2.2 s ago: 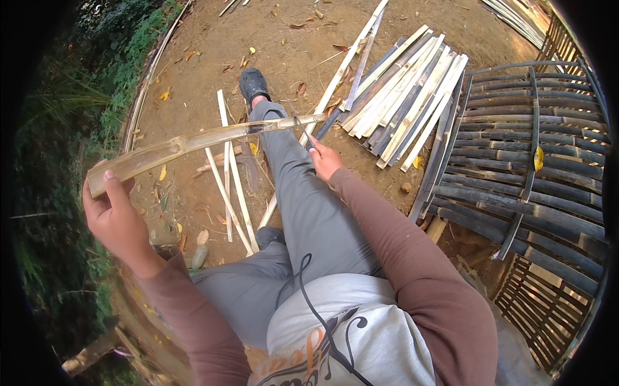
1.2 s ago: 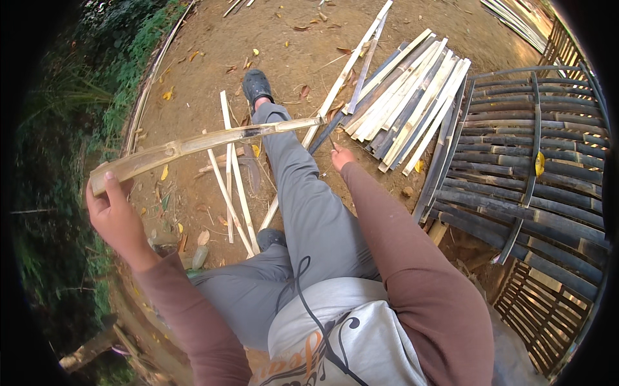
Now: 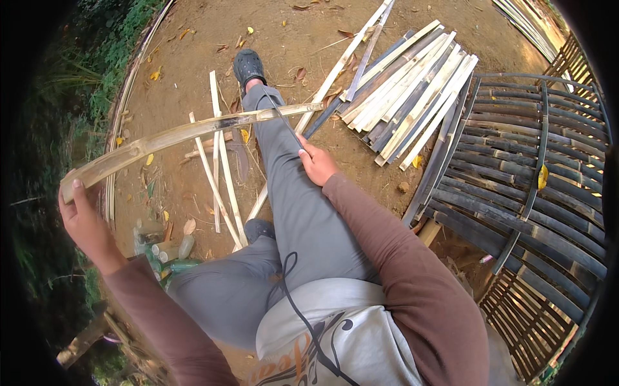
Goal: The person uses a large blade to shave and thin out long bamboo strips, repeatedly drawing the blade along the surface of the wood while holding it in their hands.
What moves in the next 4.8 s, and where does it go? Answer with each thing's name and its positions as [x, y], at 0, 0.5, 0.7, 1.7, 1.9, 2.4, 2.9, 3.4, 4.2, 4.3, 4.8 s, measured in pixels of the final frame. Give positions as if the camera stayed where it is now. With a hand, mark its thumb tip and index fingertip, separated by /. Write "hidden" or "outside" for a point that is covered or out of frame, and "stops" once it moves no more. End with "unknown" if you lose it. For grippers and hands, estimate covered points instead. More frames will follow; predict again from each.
long steel machete: [288, 126] [301, 123] [319, 125] [322, 118] [313, 107] [282, 126] [255, 128] [290, 118] [209, 137] [240, 116] [288, 124]
pale bamboo strip with a black patch: [200, 128] [201, 129] [200, 128] [201, 113] [185, 122] [192, 134] [196, 139] [196, 137] [207, 167] [205, 160] [203, 170]
left hand: [75, 183]/[76, 173] [76, 187]/[76, 174] [75, 183]/[77, 172] [75, 150]/[77, 147] [72, 157]/[73, 150] [81, 157]/[79, 145] [88, 161]/[87, 145] [88, 167]/[85, 150] [122, 174]/[98, 157] [114, 152]/[95, 148] [126, 170]/[111, 168]
right hand: [302, 150]/[300, 135] [312, 145]/[311, 131] [318, 143]/[320, 131] [322, 135]/[323, 126] [319, 122]/[316, 117] [292, 154]/[293, 133] [276, 162]/[272, 136] [290, 140]/[291, 120] [263, 225]/[247, 170] [281, 209]/[268, 155] [319, 165]/[310, 140]

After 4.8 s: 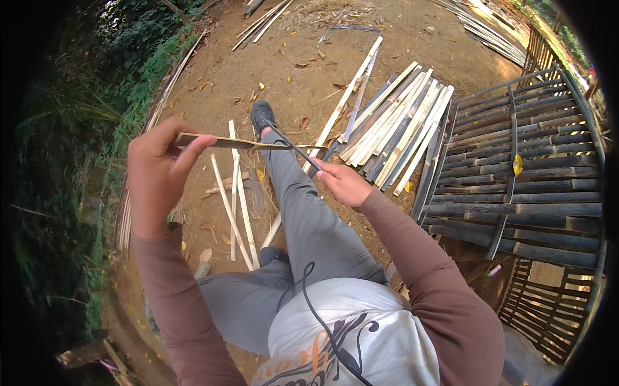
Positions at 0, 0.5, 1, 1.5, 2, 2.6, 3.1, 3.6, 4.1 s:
long steel machete: [295, 148] [306, 153] [287, 151] [307, 152] [306, 159] [257, 160] [242, 161] [280, 162] [278, 162]
pale bamboo strip with a black patch: [251, 146] [243, 151] [239, 159] [240, 158] [241, 159] [238, 170] [242, 171] [244, 166] [246, 165]
left hand: [206, 138]/[195, 137] [185, 150]/[177, 151] [185, 161]/[176, 160] [184, 163]/[175, 162] [175, 165]/[169, 162] [182, 184]/[172, 182] [189, 186]/[178, 183] [186, 180]/[174, 177] [184, 183]/[173, 179]
right hand: [318, 174]/[311, 160] [309, 174]/[306, 160] [302, 174]/[296, 163] [315, 174]/[312, 164] [307, 174]/[305, 161] [290, 189]/[279, 170] [282, 191]/[270, 172] [301, 182]/[294, 168] [297, 185]/[288, 167]

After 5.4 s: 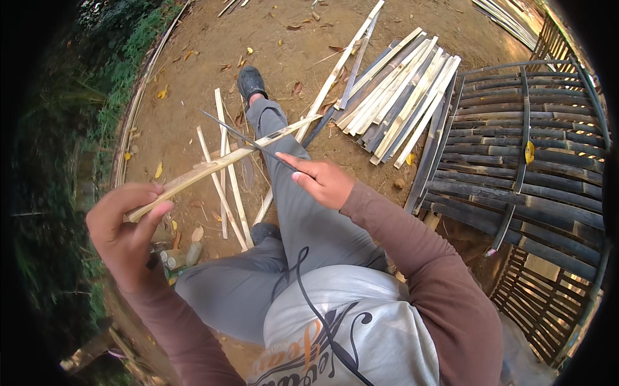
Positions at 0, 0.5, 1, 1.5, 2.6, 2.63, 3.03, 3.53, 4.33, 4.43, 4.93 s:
long steel machete: [256, 146] [275, 138] [316, 132] [311, 126] [296, 139] [291, 139] [305, 136] [296, 140] [321, 131] [329, 130] [340, 136]
pale bamboo strip with a black patch: [231, 158] [234, 162] [241, 164] [227, 159] [241, 163] [240, 162] [241, 162] [232, 162] [214, 140] [215, 139] [165, 142]
left hand: [170, 204]/[152, 196] [177, 219]/[152, 208] [183, 230]/[155, 217] [139, 205]/[125, 194] [126, 220]/[151, 235] [127, 220]/[152, 236] [126, 217]/[151, 233] [119, 219]/[140, 234] [95, 167]/[100, 185] [95, 167]/[101, 184] [54, 202]/[61, 216]
right hand: [299, 174]/[284, 153] [318, 154]/[305, 145] [326, 148]/[318, 136] [339, 142]/[327, 123] [312, 164]/[318, 164] [311, 166]/[316, 166] [318, 159]/[323, 157] [310, 160]/[316, 161] [332, 149]/[338, 151] [334, 152]/[340, 154] [351, 163]/[356, 166]

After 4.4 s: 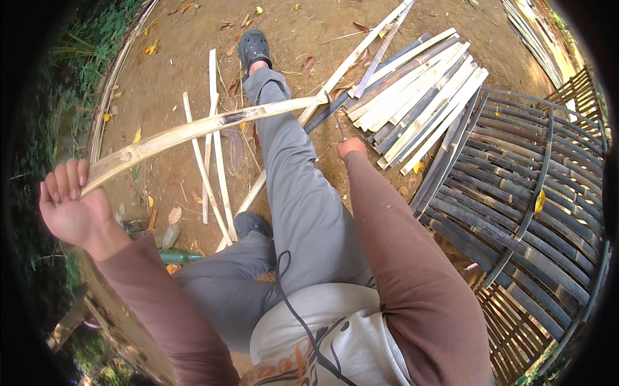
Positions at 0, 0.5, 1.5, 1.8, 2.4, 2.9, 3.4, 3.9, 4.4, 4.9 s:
long steel machete: [335, 117] [346, 125] [376, 148] [377, 160] [378, 177] [379, 189] [387, 149] [382, 123] [373, 122] [377, 120]
pale bamboo strip with a black patch: [201, 127] [140, 126] [156, 196] [198, 186] [193, 162] [183, 183] stops
right hand: [336, 142]/[342, 145] [353, 158]/[358, 161] [395, 186]/[402, 191] [394, 201]/[400, 205] [380, 203]/[385, 205] [375, 217]/[382, 220] [388, 164]/[395, 165] [387, 158]/[391, 154] [387, 157]/[388, 154] [392, 152]/[393, 151]

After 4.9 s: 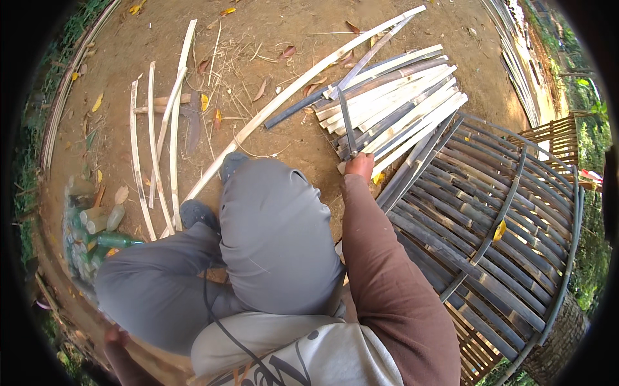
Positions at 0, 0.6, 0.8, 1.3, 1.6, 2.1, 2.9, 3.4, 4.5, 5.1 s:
long steel machete: [347, 124] [495, 28] hidden hidden hidden [122, 47] outside [281, 18] [293, 160] [299, 155]
bamboo strip with dark skin and pale inner face: [399, 115] [479, 92] [488, 55] hidden hidden [97, 104] [133, 148] [122, 181] [185, 289] [185, 283]
left hand: [116, 317]/[121, 321] [95, 215]/[96, 209] [99, 175]/[98, 160] [140, 130]/[97, 81] [63, 123]/[59, 92] [85, 148]/[90, 142] [121, 181]/[118, 169] [118, 220]/[117, 205] [179, 291]/[181, 294] [178, 290]/[181, 291]
right hand: [356, 159]/[357, 158] [513, 102]/[519, 103] unknown

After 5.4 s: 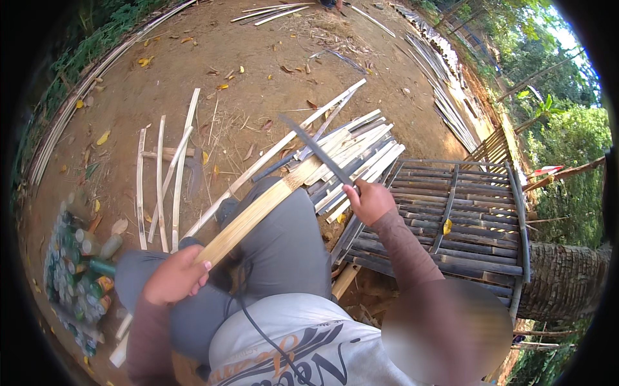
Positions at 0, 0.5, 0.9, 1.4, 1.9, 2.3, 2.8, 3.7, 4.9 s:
long steel machete: [320, 154] [312, 162] [351, 138] [296, 176] [337, 154] [354, 146] [317, 160] [338, 156] [330, 164]
right hand: [344, 192]/[356, 196] [343, 193]/[356, 197] [360, 177]/[369, 183] [336, 200]/[350, 201] [355, 188]/[367, 197] [364, 183]/[375, 190] [345, 197]/[359, 201] [362, 189]/[373, 196] [357, 197]/[371, 204]

